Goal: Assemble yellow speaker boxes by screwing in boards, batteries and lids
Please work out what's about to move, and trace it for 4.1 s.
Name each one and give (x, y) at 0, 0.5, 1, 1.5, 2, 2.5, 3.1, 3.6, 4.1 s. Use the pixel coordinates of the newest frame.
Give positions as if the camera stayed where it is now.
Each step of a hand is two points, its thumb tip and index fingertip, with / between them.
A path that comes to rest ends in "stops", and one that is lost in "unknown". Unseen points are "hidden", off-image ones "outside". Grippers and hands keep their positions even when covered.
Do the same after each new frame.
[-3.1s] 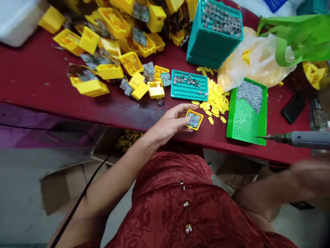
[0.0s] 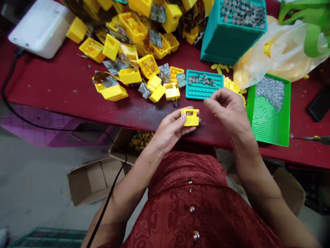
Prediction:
yellow speaker box: (190, 117) (188, 115) (192, 114) (193, 114) (193, 116) (195, 118) (205, 123) (206, 123) (201, 118)
left hand: (191, 115)/(193, 110) (185, 110)/(189, 107) (192, 111)/(192, 105) (198, 114)/(196, 106) (199, 117)/(198, 108) (200, 116)/(201, 112) (213, 124)/(208, 115) (212, 124)/(208, 116) (208, 119)/(205, 111)
right hand: (200, 100)/(209, 105) (199, 79)/(196, 84) (201, 92)/(200, 96) (194, 112)/(195, 113) (194, 115)/(199, 116) (214, 111)/(215, 111) (215, 123)/(207, 124) (214, 122)/(215, 124) (233, 118)/(229, 117)

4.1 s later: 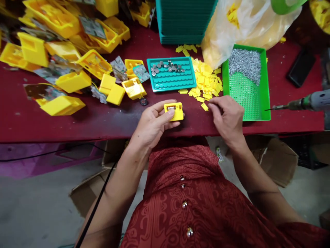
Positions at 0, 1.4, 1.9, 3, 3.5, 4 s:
yellow speaker box: (174, 112) (179, 115) (176, 117) (200, 114) (199, 113) (198, 112)
grey electric screwdriver: (317, 101) (317, 101) (317, 101) outside outside outside
small yellow battery lid: (205, 107) (180, 115) (177, 114) (199, 112) (197, 111) (196, 110)
left hand: (180, 112)/(177, 103) (187, 120)/(182, 103) (178, 109)/(179, 105) (211, 119)/(198, 105) (210, 116)/(196, 105) (209, 115)/(196, 105)
right hand: (209, 103)/(206, 103) (184, 113)/(187, 112) (183, 107)/(188, 105) outside unknown

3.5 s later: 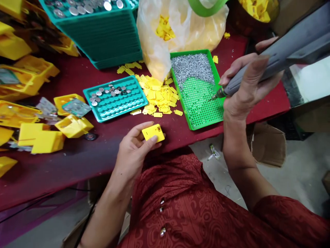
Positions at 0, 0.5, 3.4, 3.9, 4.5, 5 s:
yellow speaker box: (154, 134) (152, 133) (171, 143) (134, 177) hidden hidden
yellow speaker box: (67, 104) (67, 104) (67, 104) (67, 104) (67, 104) (81, 108)
grey electric screwdriver: (279, 68) (258, 55) hidden (184, 157) stops
small yellow battery lid: (152, 132) (151, 131) (171, 140) hidden hidden hidden
grey circuit board: (76, 107) (76, 107) (76, 107) (76, 107) (76, 107) (99, 113)
small round black speaker: (91, 136) (91, 136) (91, 136) (91, 136) (91, 136) (106, 133)
left hand: (163, 136)/(153, 124) (162, 134)/(152, 124) (172, 141)/(177, 135) (143, 177)/(145, 174) (47, 163)/(60, 158) (63, 120)/(72, 101)

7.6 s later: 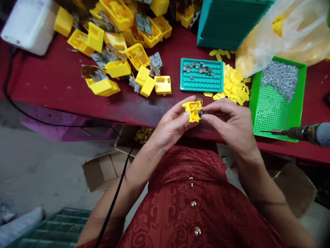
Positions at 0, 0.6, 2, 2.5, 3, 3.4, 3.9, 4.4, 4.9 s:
yellow speaker box: (192, 111) (195, 114) (183, 121) (181, 121) (187, 124) (187, 122) (188, 120) (189, 119) (189, 117)
grey circuit board: (199, 101) (204, 102) (199, 107) (183, 132) (189, 128) (189, 126) (188, 124) (190, 123) (190, 120)
small round black speaker: (201, 113) (198, 119) (187, 123) (185, 125) hidden hidden hidden hidden hidden
left hand: (193, 112)/(196, 97) (199, 119)/(196, 104) (188, 124)/(188, 110) (188, 125)/(189, 112) (192, 135)/(195, 111) (194, 132)/(193, 112) (193, 134)/(196, 111) stops
right hand: (202, 115)/(200, 113) (201, 117)/(197, 117) (199, 107)/(202, 99) (196, 132)/(184, 132) (198, 125)/(191, 126) (198, 123)/(193, 122) (198, 119)/(195, 125) (198, 116)/(196, 122) (196, 117)/(197, 121)

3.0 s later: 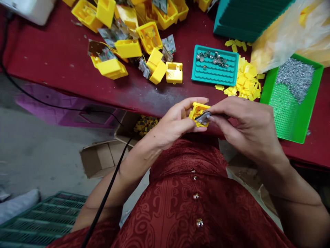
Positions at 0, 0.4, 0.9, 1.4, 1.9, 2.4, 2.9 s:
grey circuit board: (203, 118) (202, 116) (202, 114) (203, 112) (203, 110) (202, 112) (198, 112)
left hand: (203, 126)/(207, 102) (205, 124)/(205, 104) (205, 125)/(208, 102) (204, 123)/(211, 102) (205, 123)/(210, 101) (212, 116)/(209, 106) (207, 112)/(206, 106)
right hand: (211, 116)/(202, 117) (210, 115)/(205, 113) (211, 109)/(206, 116) (212, 107)/(209, 113) (209, 107)/(209, 112) (212, 108)/(200, 111) (209, 112)/(202, 112)

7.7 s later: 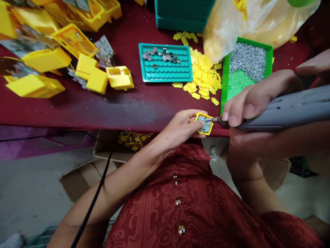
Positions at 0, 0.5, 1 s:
yellow speaker box: (204, 124) (208, 130) (206, 129)
grey circuit board: (205, 124) (208, 131) (208, 129)
left hand: (208, 125)/(212, 119) (211, 131)/(216, 135) (205, 128)/(213, 121)

